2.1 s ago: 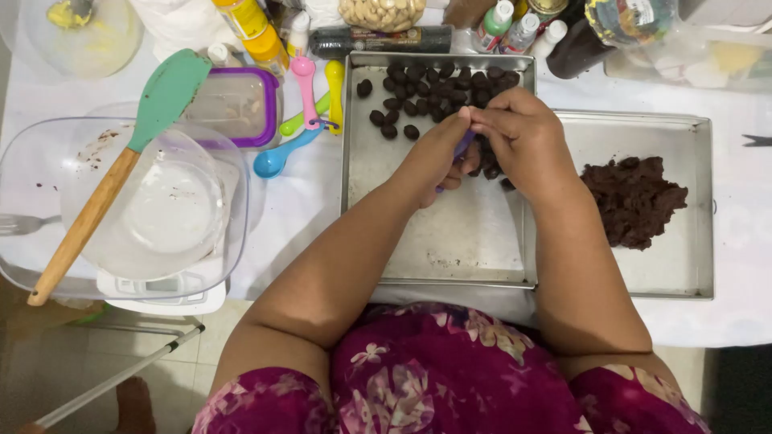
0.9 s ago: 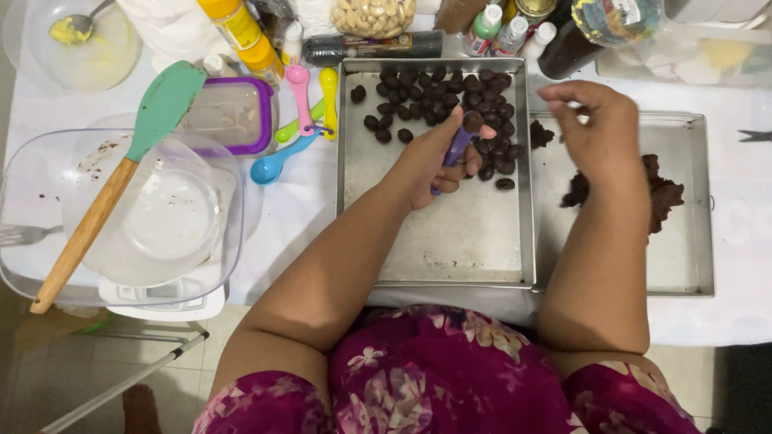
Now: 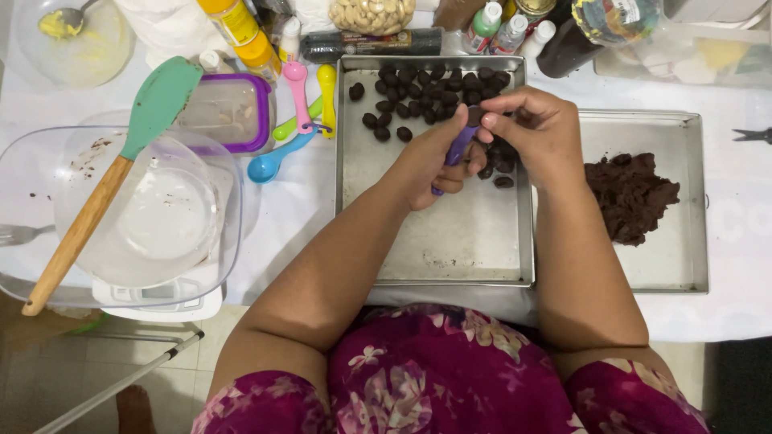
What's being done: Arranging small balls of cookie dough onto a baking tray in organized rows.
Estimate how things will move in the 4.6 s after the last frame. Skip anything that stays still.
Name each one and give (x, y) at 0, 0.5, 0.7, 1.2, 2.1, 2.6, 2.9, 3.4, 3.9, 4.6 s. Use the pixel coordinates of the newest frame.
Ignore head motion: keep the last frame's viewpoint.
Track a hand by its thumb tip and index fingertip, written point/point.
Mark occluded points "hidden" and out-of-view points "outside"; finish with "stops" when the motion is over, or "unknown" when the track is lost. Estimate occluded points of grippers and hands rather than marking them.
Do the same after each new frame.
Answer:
purple measuring spoon: (460, 143) (460, 144) (464, 150) (462, 156) (470, 151) (494, 193) (484, 139) (460, 129) stops
left hand: (461, 102)/(485, 137) (464, 106)/(482, 139) (469, 110)/(485, 145) (464, 104)/(488, 149) (472, 111)/(489, 152) (516, 204)/(497, 218) (486, 126)/(494, 157) (469, 108)/(479, 132) stops
right hand: (472, 120)/(481, 106) (497, 103)/(490, 105) (474, 117)/(479, 109) (464, 138)/(471, 116) (480, 122)/(474, 107) (521, 99)/(507, 86) (616, 115)/(593, 112) (540, 146)/(535, 120) (556, 150)/(558, 137) (584, 146)/(592, 134)

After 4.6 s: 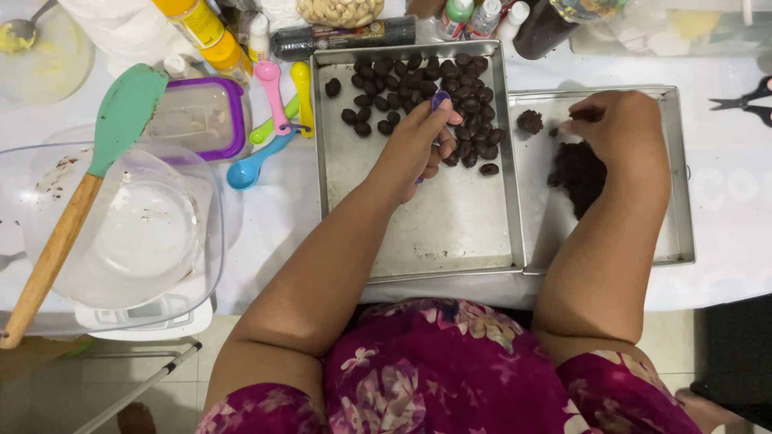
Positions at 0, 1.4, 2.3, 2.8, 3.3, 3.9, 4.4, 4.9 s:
purple measuring spoon: (435, 117) (446, 144) (443, 139) (441, 135) (449, 143) (449, 141) (446, 146) (443, 135)
small portion of chocolate dough: (585, 115) hidden (457, 116) (453, 113) (461, 120) (461, 121) (460, 119) (455, 114)
left hand: (449, 101)/(458, 121) (454, 109)/(468, 119) (444, 95)/(463, 143) (441, 96)/(460, 143) (453, 103)/(464, 150) (450, 104)/(462, 149) (450, 106)/(459, 147) (442, 101)/(459, 141)
right hand: (565, 128)/(572, 114) (464, 119)/(458, 118) (564, 98)/(556, 108) (549, 101)/(541, 103) (466, 117)/(468, 100) (482, 97)/(470, 94) (454, 125)/(461, 96) (472, 105)/(473, 90)

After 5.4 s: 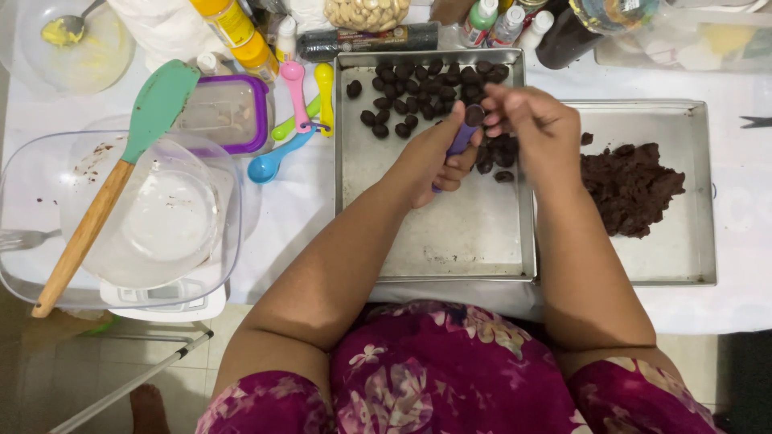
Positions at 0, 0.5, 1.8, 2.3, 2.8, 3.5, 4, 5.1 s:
purple measuring spoon: (462, 137) (466, 144) (442, 119) (412, 105) (406, 103) (407, 103) (409, 105) (414, 107)
small lump of chocolate dough: (558, 126) (558, 126) (558, 126) (558, 126) (558, 126) (558, 126) (558, 126) (592, 133)
left hand: (459, 99)/(478, 142) (456, 97)/(482, 150) (432, 86)/(455, 125) (390, 78)/(424, 106) (384, 77)/(418, 104) (387, 75)/(419, 105) (391, 78)/(422, 106) (398, 79)/(428, 110)
right hand: (507, 95)/(489, 97) (479, 117)/(477, 110) (549, 125)/(559, 112) (562, 125)/(568, 121) (465, 142)/(473, 139) (481, 130)/(479, 130) (615, 113)/(592, 108) (591, 137)/(599, 128)

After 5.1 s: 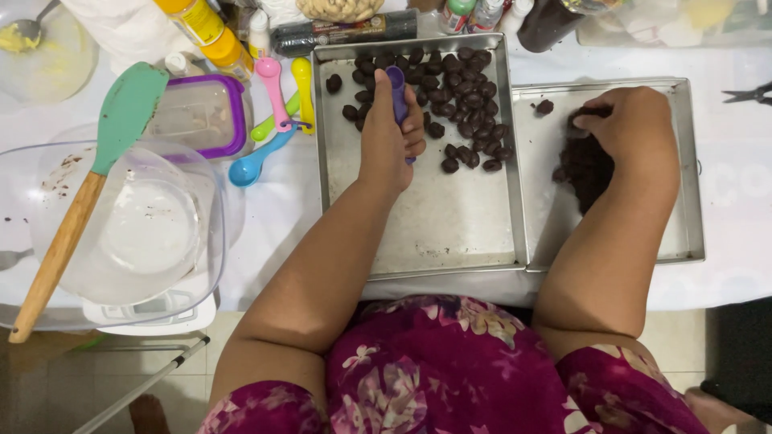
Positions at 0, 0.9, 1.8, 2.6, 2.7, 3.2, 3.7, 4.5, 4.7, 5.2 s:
purple measuring spoon: (398, 100) (447, 137) (446, 141) (456, 148) (459, 150) (448, 153) (444, 150) (446, 138) (451, 146) (418, 120)
small lump of chocolate dough: (583, 119) (479, 117) hidden (476, 130) (483, 132) hidden hidden (470, 120) (479, 132) (418, 109)
left hand: (380, 72)/(413, 103) (450, 110)/(463, 127) (452, 106)/(472, 116) (458, 103)/(488, 148) (463, 106)/(493, 152) (456, 107)/(474, 143) (454, 102)/(471, 138) (446, 96)/(476, 131) (460, 104)/(473, 139) (403, 80)/(445, 112)
right hand: (579, 121)/(587, 111) (476, 140)/(470, 105) (456, 110)/(452, 105) (540, 110)/(540, 94) (510, 126)/(507, 87) (465, 129)/(462, 123) (464, 119)/(464, 106) (493, 88)/(482, 79) (471, 105)/(474, 102) (546, 76)/(548, 73)

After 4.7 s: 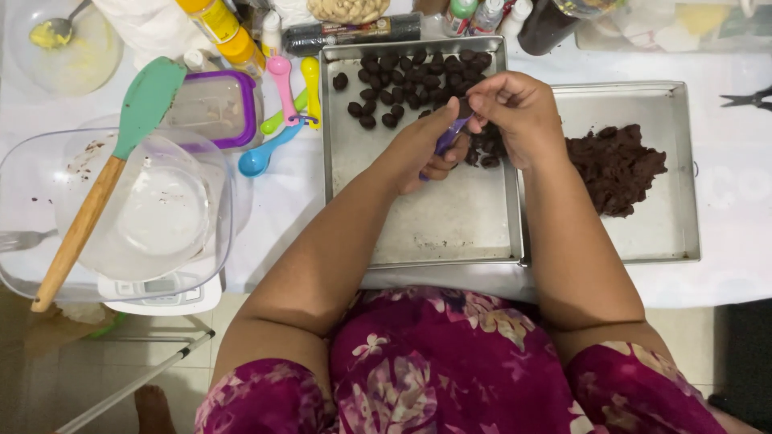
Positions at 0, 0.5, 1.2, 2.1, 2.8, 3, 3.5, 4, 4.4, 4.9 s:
purple measuring spoon: (449, 136) (418, 112) (398, 101) (406, 103) (407, 104) (407, 104) (414, 101) (413, 118) (418, 124) (430, 134)
small lump of chocolate dough: (464, 107) (422, 82) (396, 73) (405, 75) (406, 76) (406, 75) (413, 65) (410, 89) (421, 96) (440, 106)
left hand: (457, 96)/(471, 131) (404, 73)/(444, 104) (376, 69)/(421, 92) (388, 69)/(429, 95) (390, 72)/(431, 95) (389, 72)/(431, 95) (393, 61)/(445, 82) (395, 85)/(435, 102) (401, 88)/(447, 110) (420, 93)/(442, 149)
right hand: (469, 99)/(472, 96) (542, 72)/(543, 70) (478, 159)/(445, 145) (479, 157)/(474, 147) (470, 163)/(473, 163) (529, 121)/(529, 121) (517, 162)/(492, 148) (479, 169)/(477, 156) (492, 147)/(485, 150) (448, 116)/(449, 89)

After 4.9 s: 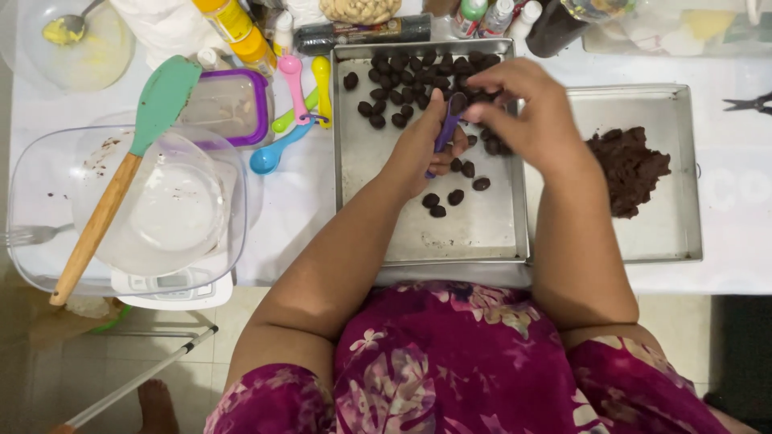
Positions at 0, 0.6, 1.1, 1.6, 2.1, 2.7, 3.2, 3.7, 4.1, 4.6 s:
purple measuring spoon: (446, 130) (447, 128) (454, 131) (463, 110) (472, 114) (475, 117) (479, 123) (436, 91) (428, 88) (426, 89)
small lump of chocolate dough: (457, 102) (457, 103) (466, 106) (472, 101) hidden hidden hidden (442, 75) (431, 70) (429, 70)
left hand: (437, 89)/(458, 145) (442, 92)/(475, 121) (455, 91)/(472, 135) (456, 102)/(475, 122) (472, 120)/(481, 109) (469, 117)/(479, 104) (472, 126)/(486, 115) (447, 97)/(453, 97) (437, 92)/(455, 93) (434, 90)/(452, 92)
right hand: (466, 112)/(467, 85) (476, 90)/(474, 79) (498, 73)/(479, 74) (551, 60)/(530, 82) (554, 69)/(540, 66) (481, 120)/(487, 100) (518, 90)/(518, 85) (554, 94)/(557, 94) (525, 101)/(501, 98) (498, 107)/(480, 105)

